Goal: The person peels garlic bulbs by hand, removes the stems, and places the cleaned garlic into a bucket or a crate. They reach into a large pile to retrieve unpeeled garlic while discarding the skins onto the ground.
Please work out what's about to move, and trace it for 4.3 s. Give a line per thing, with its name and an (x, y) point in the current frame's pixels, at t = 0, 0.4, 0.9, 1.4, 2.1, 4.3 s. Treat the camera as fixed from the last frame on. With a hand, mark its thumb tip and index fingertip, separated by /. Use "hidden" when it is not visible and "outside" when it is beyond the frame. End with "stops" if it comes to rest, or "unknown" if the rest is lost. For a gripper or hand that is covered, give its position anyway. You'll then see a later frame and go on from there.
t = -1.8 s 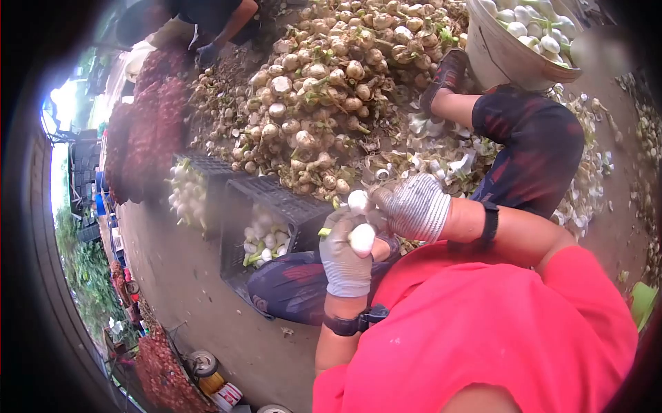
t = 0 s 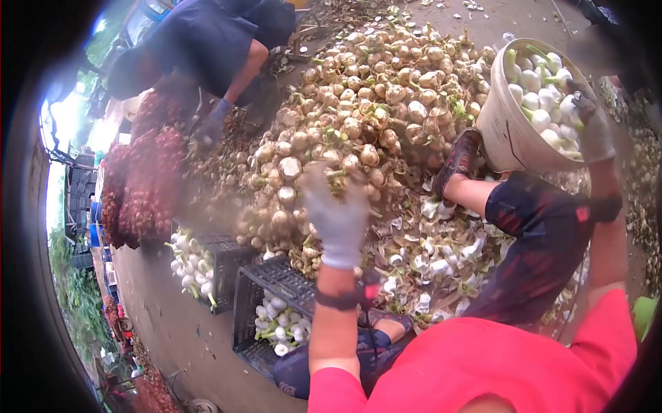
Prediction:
garlic bulb with green stem: hidden (328, 153) (391, 302) (394, 339) (384, 354) (344, 307)
left hand: (354, 181)/(330, 164) (338, 161)/(315, 145) (393, 305)/(378, 288) (398, 348)/(378, 336) (373, 343)/(378, 343) (324, 319)/(334, 310)
right hand: (578, 97)/(570, 81) (489, 162)/(476, 137) (395, 284)/(395, 292) (415, 321)/(406, 322) (425, 326)/(433, 329) (449, 292)/(439, 263)

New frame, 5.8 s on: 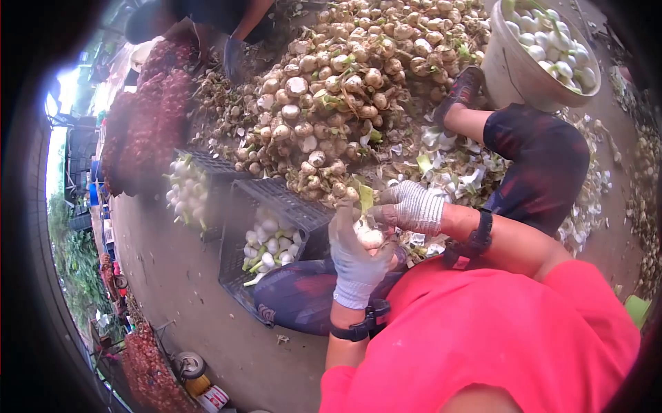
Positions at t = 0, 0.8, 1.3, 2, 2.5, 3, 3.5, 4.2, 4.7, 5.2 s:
garlic bulb with green stem: (368, 232) (384, 232) (396, 228) (405, 242) (417, 234) (328, 221) (270, 234) hidden hidden hidden
brownish garlic bulb with thick stem: hidden hidden hidden hidden hidden hidden hidden (333, 95) (383, 207) (381, 231)
left hand: (389, 234)/(350, 203) (373, 245)/(365, 215) (413, 239)/(384, 218) (374, 240)/(382, 216) (400, 238)/(400, 231) (301, 233)/(312, 212) (338, 263)/(298, 245) (338, 189)/(330, 181) (403, 214)/(360, 187) (388, 238)/(363, 206)
right hand: (372, 213)/(375, 223) (415, 244)/(406, 245) (413, 209)/(414, 225) (446, 248)/(427, 247) (428, 199)/(420, 189) (494, 220)/(480, 205) (418, 217)/(432, 193) (344, 114)/(333, 96) (389, 186)/(382, 195) (414, 229)/(400, 219)

